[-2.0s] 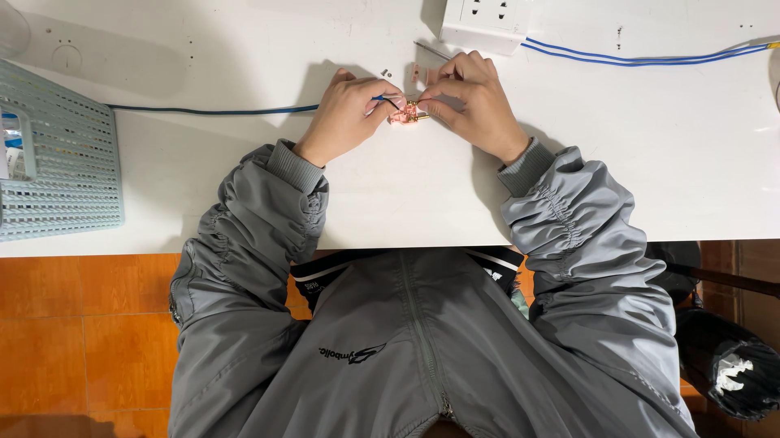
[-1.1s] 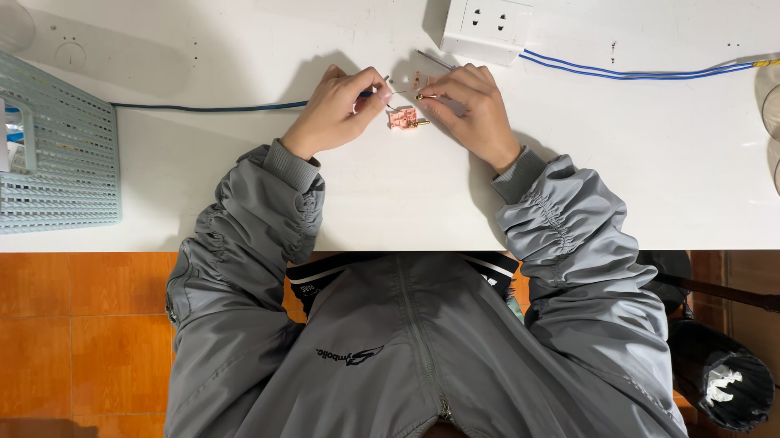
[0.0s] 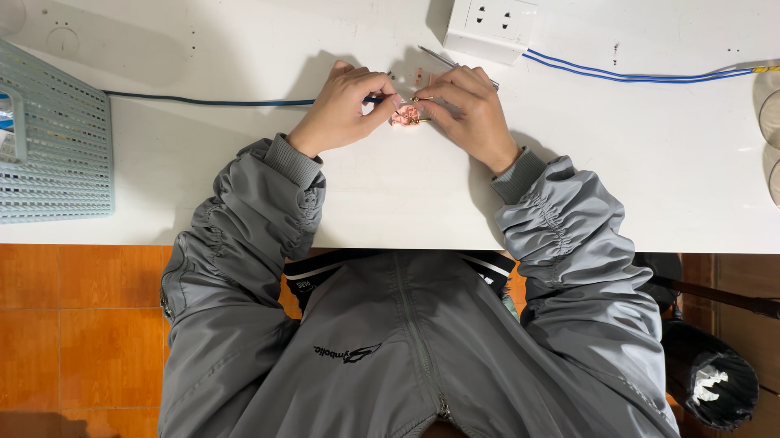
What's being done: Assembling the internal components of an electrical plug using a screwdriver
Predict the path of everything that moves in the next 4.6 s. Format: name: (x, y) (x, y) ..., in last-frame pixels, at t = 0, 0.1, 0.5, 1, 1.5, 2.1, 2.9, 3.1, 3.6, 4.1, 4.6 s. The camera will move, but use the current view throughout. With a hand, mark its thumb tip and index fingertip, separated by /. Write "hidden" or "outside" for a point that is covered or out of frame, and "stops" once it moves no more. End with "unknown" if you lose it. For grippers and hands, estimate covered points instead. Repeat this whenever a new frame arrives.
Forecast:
left hand: (395, 98)/(384, 107) (396, 99)/(384, 108) (398, 103)/(387, 112) (402, 132)/(403, 102) (396, 117)/(398, 112) (395, 119)/(393, 115) (394, 123)/(390, 120) stops

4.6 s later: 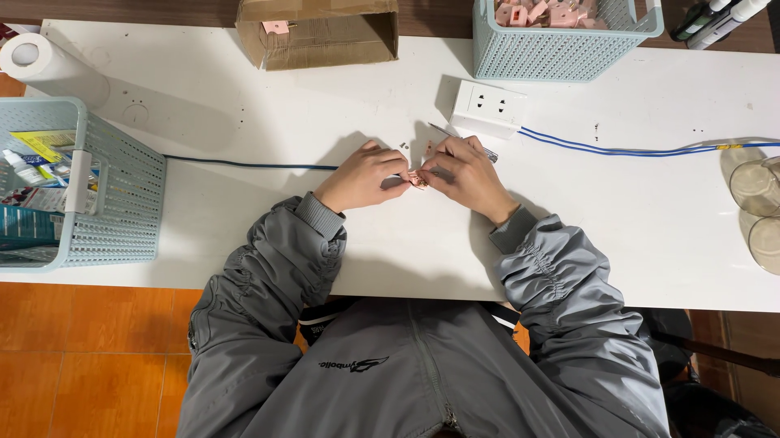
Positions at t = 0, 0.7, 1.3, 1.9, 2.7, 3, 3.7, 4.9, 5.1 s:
right hand: (422, 175)/(428, 170) (420, 174)/(428, 168) (421, 173)/(429, 168) (422, 174)/(432, 169) (420, 173)/(430, 165) (423, 174)/(430, 167) (422, 174)/(430, 169) (428, 192)/(437, 183) (428, 191)/(437, 182)

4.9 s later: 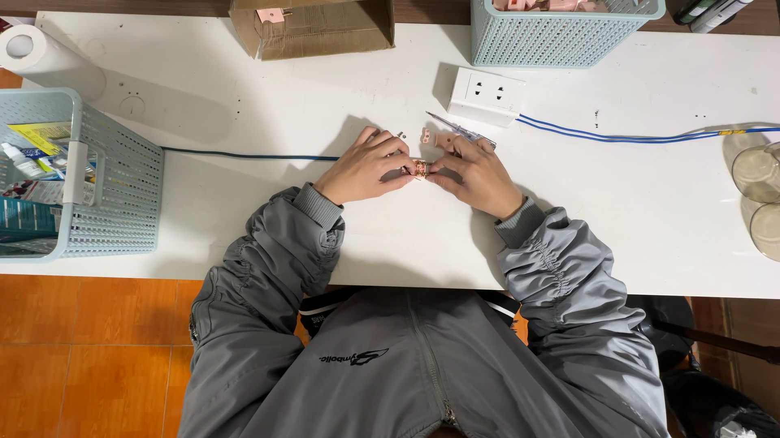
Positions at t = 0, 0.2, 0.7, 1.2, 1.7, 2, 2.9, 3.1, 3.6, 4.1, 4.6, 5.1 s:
left hand: (410, 177)/(405, 171) (410, 177)/(405, 171) (411, 177)/(406, 172) (412, 177)/(407, 171) (413, 177)/(408, 172) (420, 168)/(412, 170) (420, 163)/(411, 172) (418, 168)/(414, 170) (412, 171)/(412, 168) (411, 165)/(406, 164) stops
right hand: (427, 181)/(436, 171) (427, 180)/(436, 170) (427, 179)/(436, 170) (429, 177)/(435, 170) (429, 176)/(433, 170) (426, 173)/(429, 167) (426, 170)/(427, 164) (430, 166)/(432, 163) (429, 173)/(429, 165) (427, 170)/(426, 165) stops

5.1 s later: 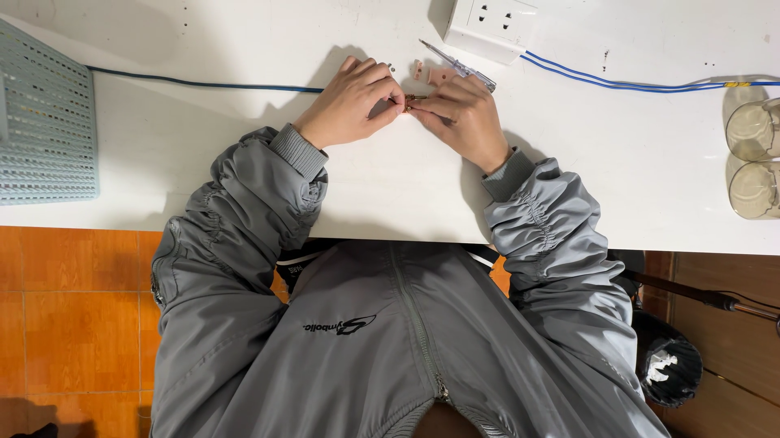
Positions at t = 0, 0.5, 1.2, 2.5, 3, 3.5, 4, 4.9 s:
left hand: (399, 105)/(394, 105) (401, 105)/(397, 104) (407, 116)/(409, 98) stops

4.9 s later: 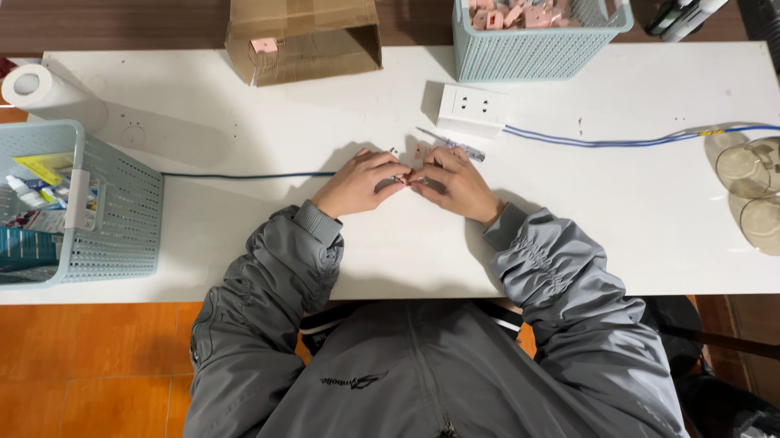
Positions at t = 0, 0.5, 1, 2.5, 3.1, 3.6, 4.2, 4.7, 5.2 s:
left hand: (403, 189)/(408, 176) (403, 189)/(408, 175) (403, 189)/(408, 177) (402, 188)/(410, 150) (403, 190)/(411, 154) stops

